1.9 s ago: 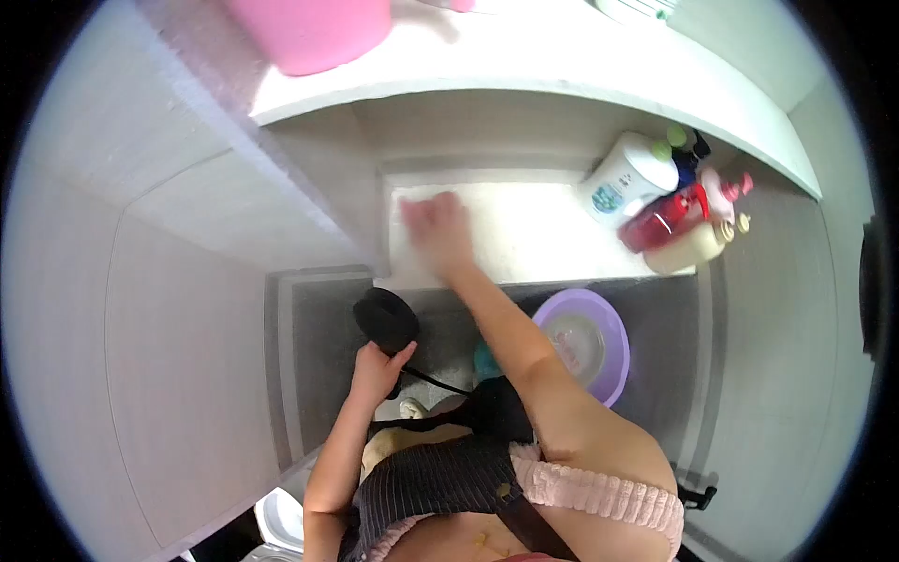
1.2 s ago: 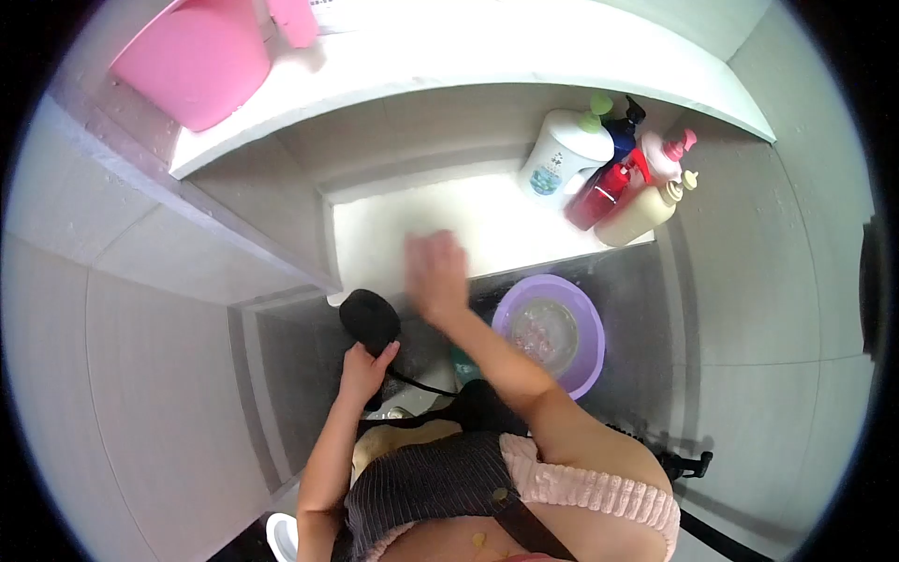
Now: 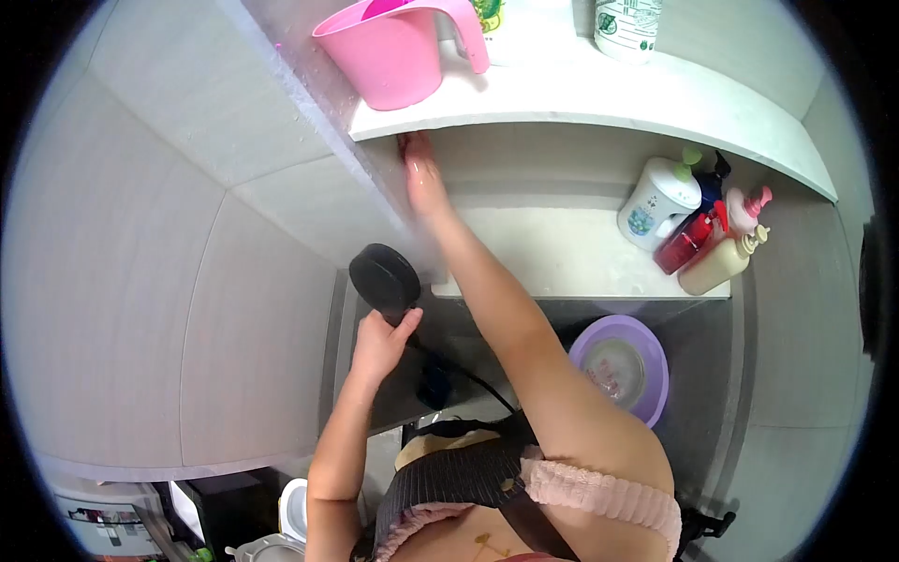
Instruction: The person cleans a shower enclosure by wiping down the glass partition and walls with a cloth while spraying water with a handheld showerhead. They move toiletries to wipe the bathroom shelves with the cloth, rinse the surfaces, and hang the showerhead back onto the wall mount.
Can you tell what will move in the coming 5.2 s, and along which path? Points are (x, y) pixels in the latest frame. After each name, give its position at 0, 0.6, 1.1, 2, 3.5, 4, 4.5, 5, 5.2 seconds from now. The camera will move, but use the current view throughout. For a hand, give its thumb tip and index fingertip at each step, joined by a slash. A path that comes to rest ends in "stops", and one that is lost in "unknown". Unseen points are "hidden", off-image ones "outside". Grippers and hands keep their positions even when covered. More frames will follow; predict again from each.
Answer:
black handheld showerhead: (386, 284) (407, 300) (369, 336) (352, 398) (337, 500) (353, 502) (394, 511) (424, 522) (435, 526)
pink cleaning cloth: (410, 146) (438, 195) (434, 238) (376, 311) (362, 413) (402, 475) outside outside outside
left hand: (414, 312)/(406, 310) (433, 325)/(419, 325) (400, 347)/(395, 349) (375, 405)/(371, 402) (356, 511)/(354, 509) (369, 514)/(369, 511) (411, 522)/(406, 519) (441, 534)/(437, 529) (452, 538)/(447, 533)
right hand: (417, 148)/(412, 128) (441, 201)/(441, 193) (429, 250)/(431, 226) (368, 311)/(369, 297) (358, 422)/(357, 410) (391, 468)/(406, 478) outside outside outside

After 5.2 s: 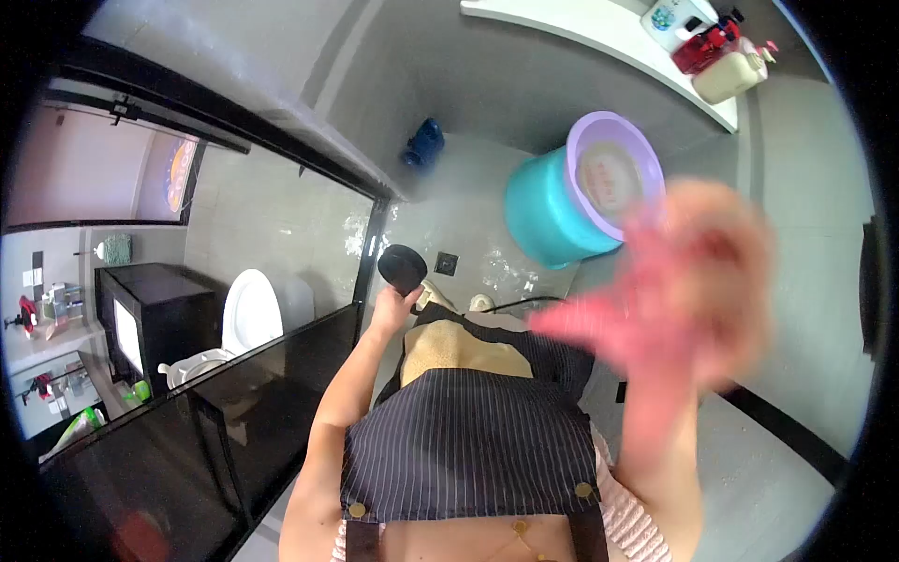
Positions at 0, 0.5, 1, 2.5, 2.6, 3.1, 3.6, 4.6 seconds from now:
black handheld showerhead: (402, 270) (495, 254) (513, 240) (476, 260) (495, 268) (541, 302) (586, 376) (592, 362)
pink cleaning cloth: (639, 323) (523, 211) (548, 204) (506, 231) (526, 244) (604, 400) (610, 396) (615, 401)
left hand: (422, 290)/(415, 286) (498, 281)/(481, 275) (516, 270)/(500, 261) (484, 289)/(473, 280) (500, 297)/(492, 285) (529, 329)/(528, 315) (556, 385)/(565, 367) (572, 382)/(577, 368)
right hand: (604, 266)/(627, 248) (536, 199)/(533, 188) (559, 192)/(547, 190) (531, 219)/(505, 220) (551, 231)/(532, 227) (621, 385)/(616, 377) (633, 399)/(622, 381) (635, 410)/(636, 392)

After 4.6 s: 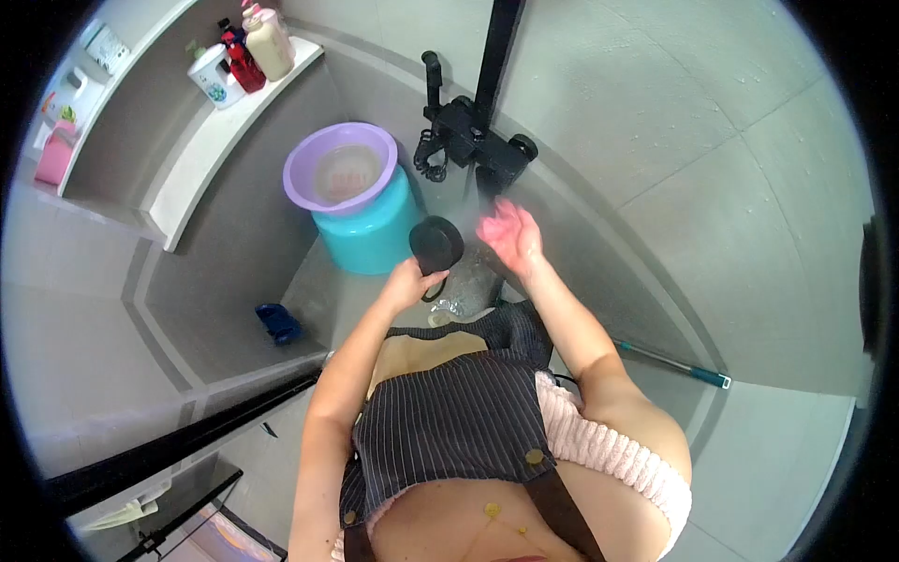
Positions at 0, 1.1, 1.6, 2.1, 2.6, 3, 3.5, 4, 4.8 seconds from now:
black handheld showerhead: (435, 247) (445, 248) (451, 247) (438, 226) (436, 214) (409, 169) (425, 250) (401, 263) (381, 207)
pink cleaning cloth: (497, 228) (497, 217) (497, 216) (492, 136) (488, 139) (508, 168) (498, 204) (496, 202) (421, 270)
left hand: (446, 272)/(440, 263) (454, 275)/(449, 265) (457, 273)/(453, 262) (448, 253)/(443, 238) (445, 242)/(440, 229) (428, 198)/(422, 189) (428, 273)/(414, 268) (411, 286)/(398, 289) (426, 243)/(416, 237)
right hand: (515, 206)/(493, 204) (487, 215)/(490, 222) (487, 219)/(498, 220) (488, 155)/(491, 123) (489, 140)/(491, 138) (499, 186)/(508, 177) (480, 211)/(502, 200) (479, 209)/(500, 199) (424, 250)/(419, 238)

